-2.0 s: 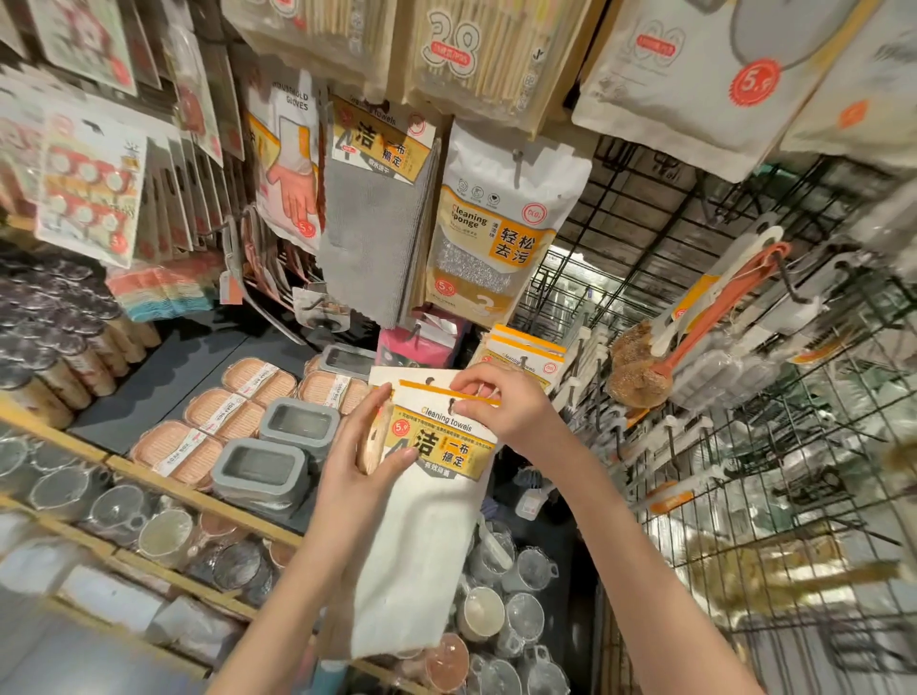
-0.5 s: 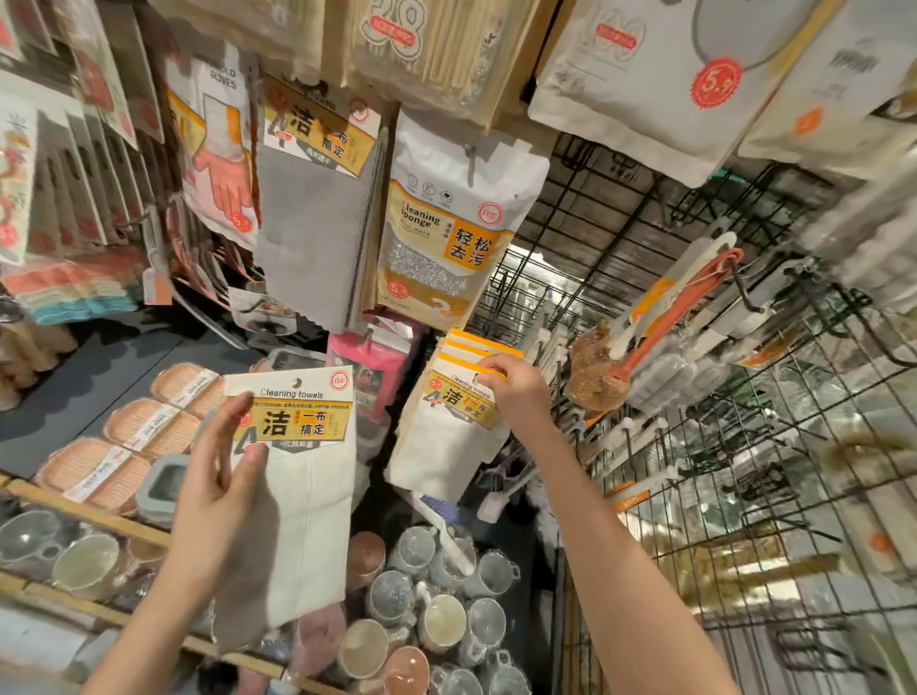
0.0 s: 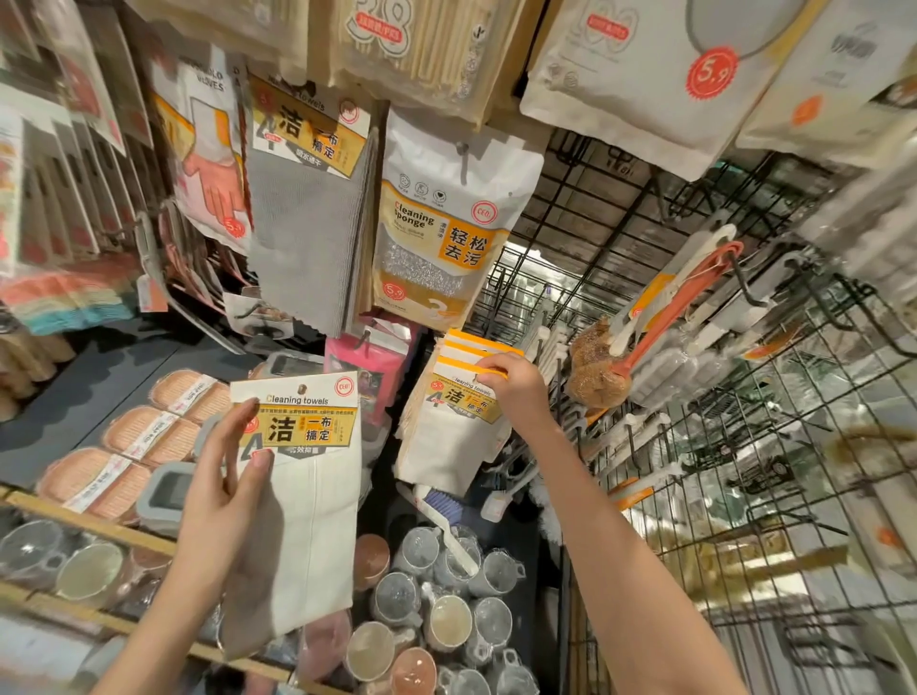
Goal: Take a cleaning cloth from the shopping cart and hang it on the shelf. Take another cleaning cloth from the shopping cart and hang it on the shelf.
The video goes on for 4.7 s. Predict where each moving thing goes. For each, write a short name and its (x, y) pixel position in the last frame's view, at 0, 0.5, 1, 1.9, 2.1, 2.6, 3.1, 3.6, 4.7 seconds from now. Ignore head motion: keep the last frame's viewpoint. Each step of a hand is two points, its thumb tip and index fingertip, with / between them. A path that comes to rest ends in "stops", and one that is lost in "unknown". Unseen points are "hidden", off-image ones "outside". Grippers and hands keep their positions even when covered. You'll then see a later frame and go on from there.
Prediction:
white cleaning cloth pack: (450, 427) (449, 413) (443, 450) hidden hidden hidden hidden hidden hidden
white cleaning cloth pack: (297, 502) (301, 513) (343, 518) (399, 480) (433, 444) (445, 427) (449, 429) (451, 418) hidden
left hand: (271, 452)/(258, 400) (277, 455)/(259, 402) (323, 464)/(313, 405) (336, 466)/(324, 416) (333, 466)/(324, 410) (315, 454)/(315, 413) (311, 455)/(321, 442) (307, 478)/(320, 462) unknown
right hand: (482, 372)/(474, 366) (490, 371)/(490, 361) (410, 380)/(403, 356) (455, 407)/(448, 397) (480, 389)/(476, 382) (483, 379)/(477, 372) (496, 374)/(483, 369) (491, 366)/(497, 366) unknown

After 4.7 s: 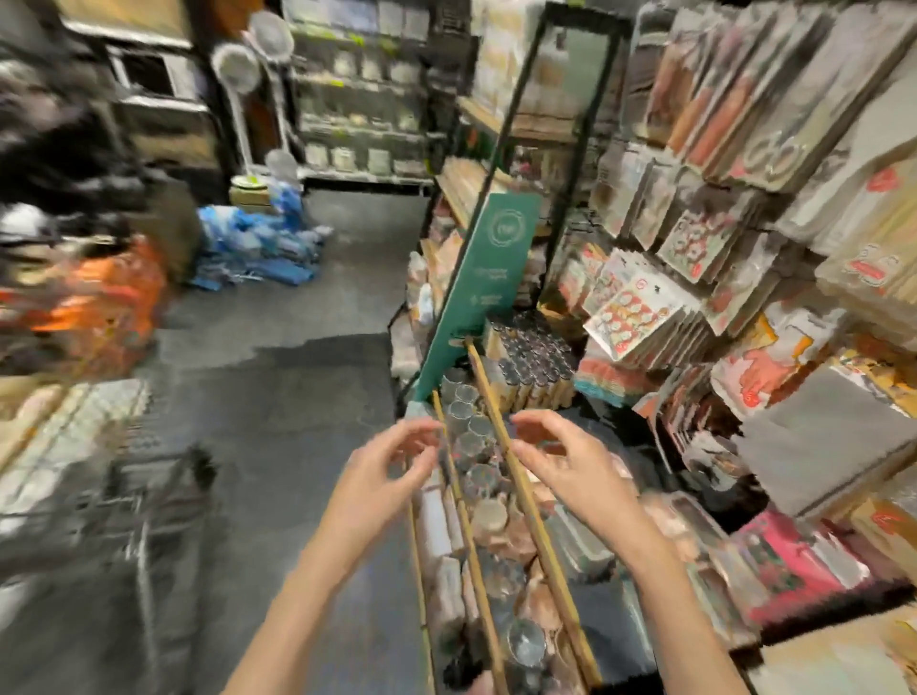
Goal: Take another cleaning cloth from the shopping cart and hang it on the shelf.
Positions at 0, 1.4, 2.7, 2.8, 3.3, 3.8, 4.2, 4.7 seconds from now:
white cleaning cloth pack with loose threads: hidden (10, 292) (84, 411) (86, 410) (57, 381) (22, 419) (28, 433) (28, 426)
left hand: (433, 454)/(449, 432) outside (1, 411)/outside (4, 411)/outside outside outside outside outside
right hand: (508, 443)/(504, 419) (1, 274)/outside (49, 406)/(38, 396) (51, 406)/(43, 397) (17, 378)/(5, 372) outside outside outside

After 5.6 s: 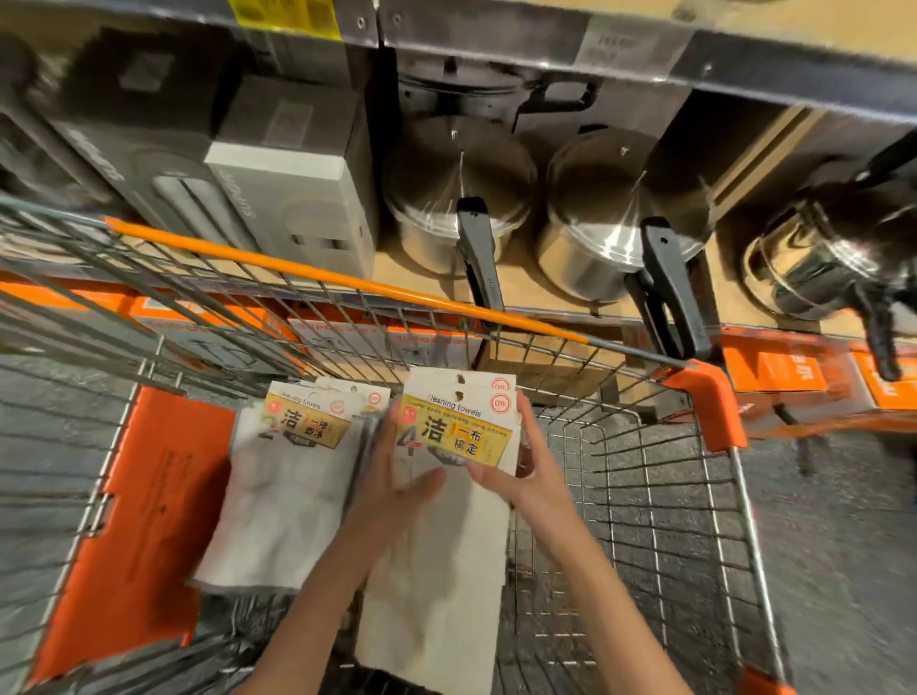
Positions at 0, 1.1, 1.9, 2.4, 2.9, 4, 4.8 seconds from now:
white cleaning cloth pack with loose threads: (443, 527) outside hidden hidden hidden hidden hidden
left hand: (457, 471)/(401, 392) outside unknown
right hand: (469, 468)/(512, 391) outside unknown

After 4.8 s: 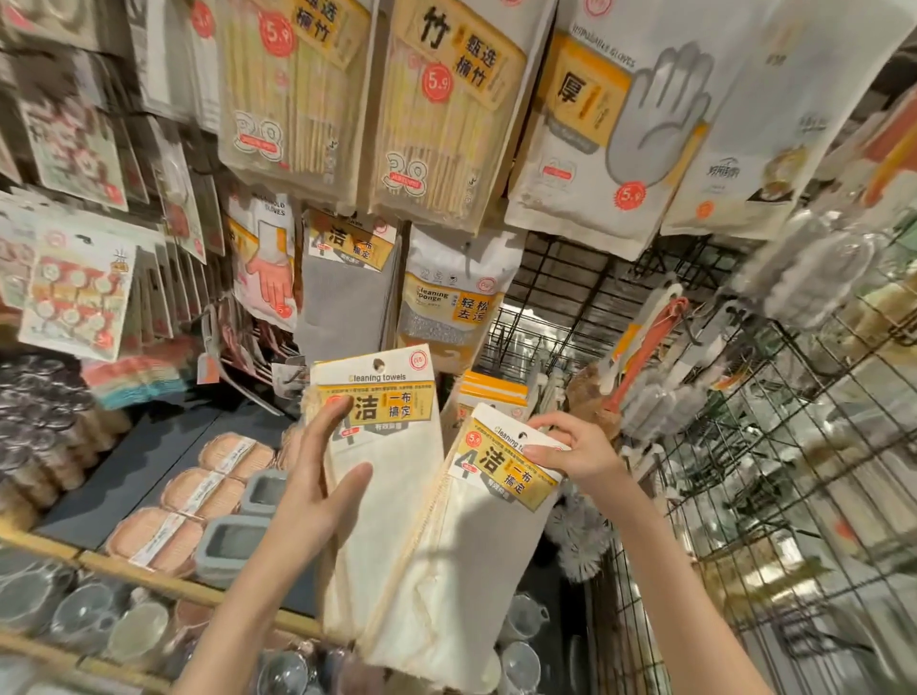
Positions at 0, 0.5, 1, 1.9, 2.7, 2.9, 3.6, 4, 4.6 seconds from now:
white cleaning cloth pack with loose threads: (467, 545) (468, 492) (461, 475) (473, 463) (476, 462) (475, 458) (476, 482) hidden hidden
white cleaning cloth pack: (378, 487) (354, 478) (357, 476) (353, 486) (368, 489) (381, 496) (403, 523) (411, 525) (458, 510)
left hand: (370, 468)/(352, 398) (346, 462)/(331, 398) (361, 458)/(335, 397) (345, 469)/(329, 407) (353, 469)/(336, 406) (362, 467)/(335, 396) (384, 490)/(360, 413) (398, 496)/(373, 428) (343, 485)/(336, 419)
right hand: (521, 452)/(523, 432) (497, 436)/(499, 420) (488, 428)/(490, 411) (490, 428)/(495, 414) (494, 414)/(506, 409) (499, 410)/(509, 398) (427, 417)/(426, 400) (454, 427)/(452, 410) (498, 437)/(493, 423)

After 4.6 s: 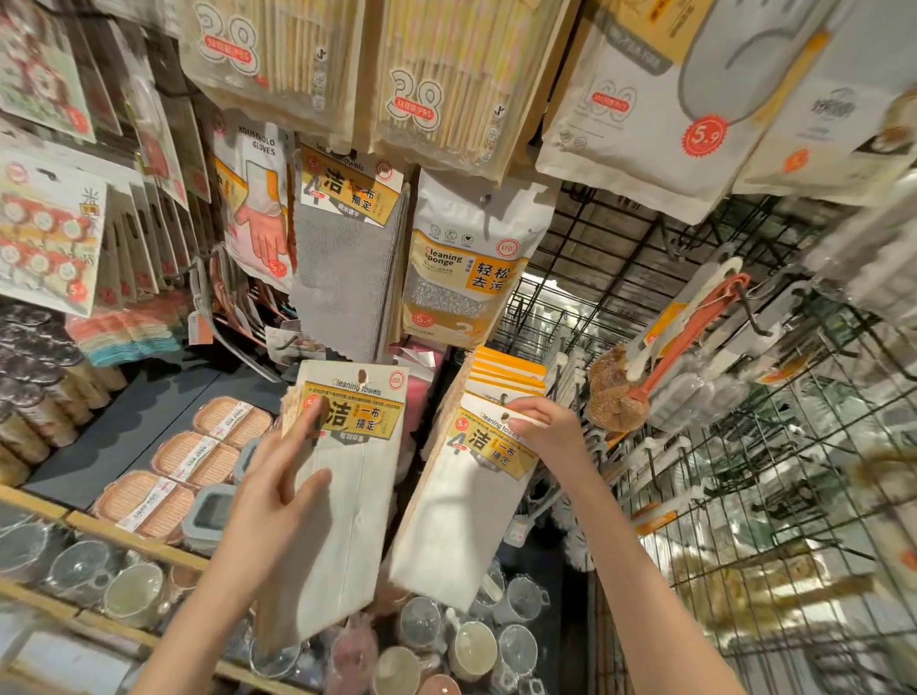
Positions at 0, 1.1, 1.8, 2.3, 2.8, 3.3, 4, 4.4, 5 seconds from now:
white cleaning cloth pack: (461, 502) (479, 450) (486, 455) hidden hidden hidden hidden hidden hidden
white cleaning cloth pack: (334, 499) (344, 486) (405, 493) (435, 521) (474, 492) (494, 463) (485, 459) (472, 466) (227, 570)
left hand: (330, 472)/(321, 399) (329, 468)/(316, 395) (386, 476)/(384, 403) (407, 488)/(415, 420) (375, 462)/(389, 437) (355, 456)/(366, 443) (331, 472)/(344, 450) (241, 482)/(253, 445) outside
right hand: (510, 423)/(506, 408) (506, 392)/(528, 391) (500, 393)/(505, 380) (479, 433)/(484, 407) (513, 432)/(516, 411) (517, 407)/(532, 396) (521, 396)/(540, 395) (492, 393)/(509, 372) outside

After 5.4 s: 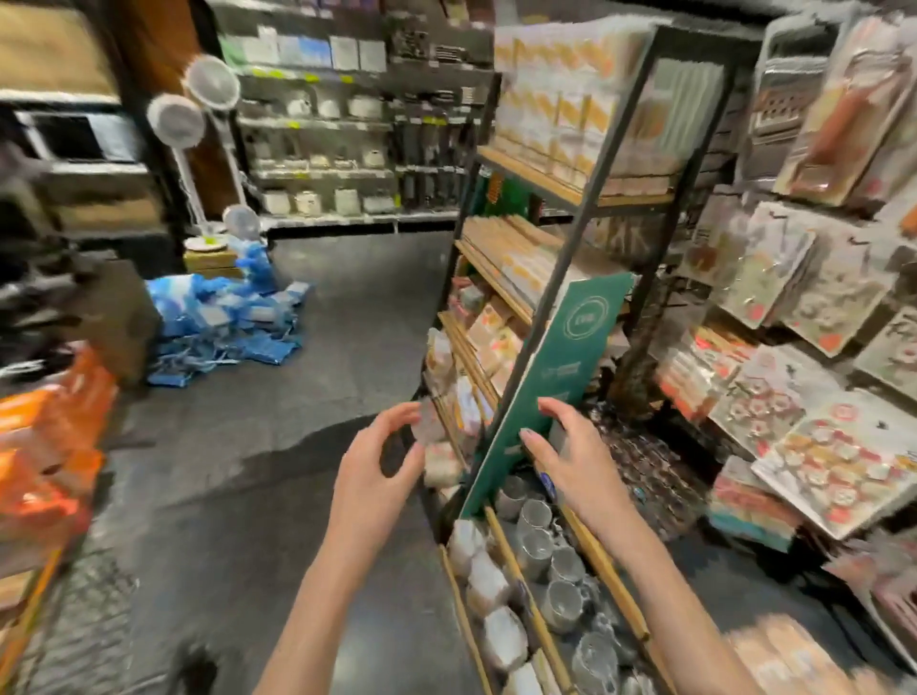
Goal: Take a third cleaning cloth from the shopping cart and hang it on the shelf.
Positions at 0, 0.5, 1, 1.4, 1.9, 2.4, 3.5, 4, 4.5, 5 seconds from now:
left hand: (423, 449)/(427, 408) (126, 393)/(99, 361) outside outside outside outside outside outside outside outside
right hand: (523, 429)/(535, 394) (184, 361)/(184, 330) outside outside outside outside outside outside outside outside

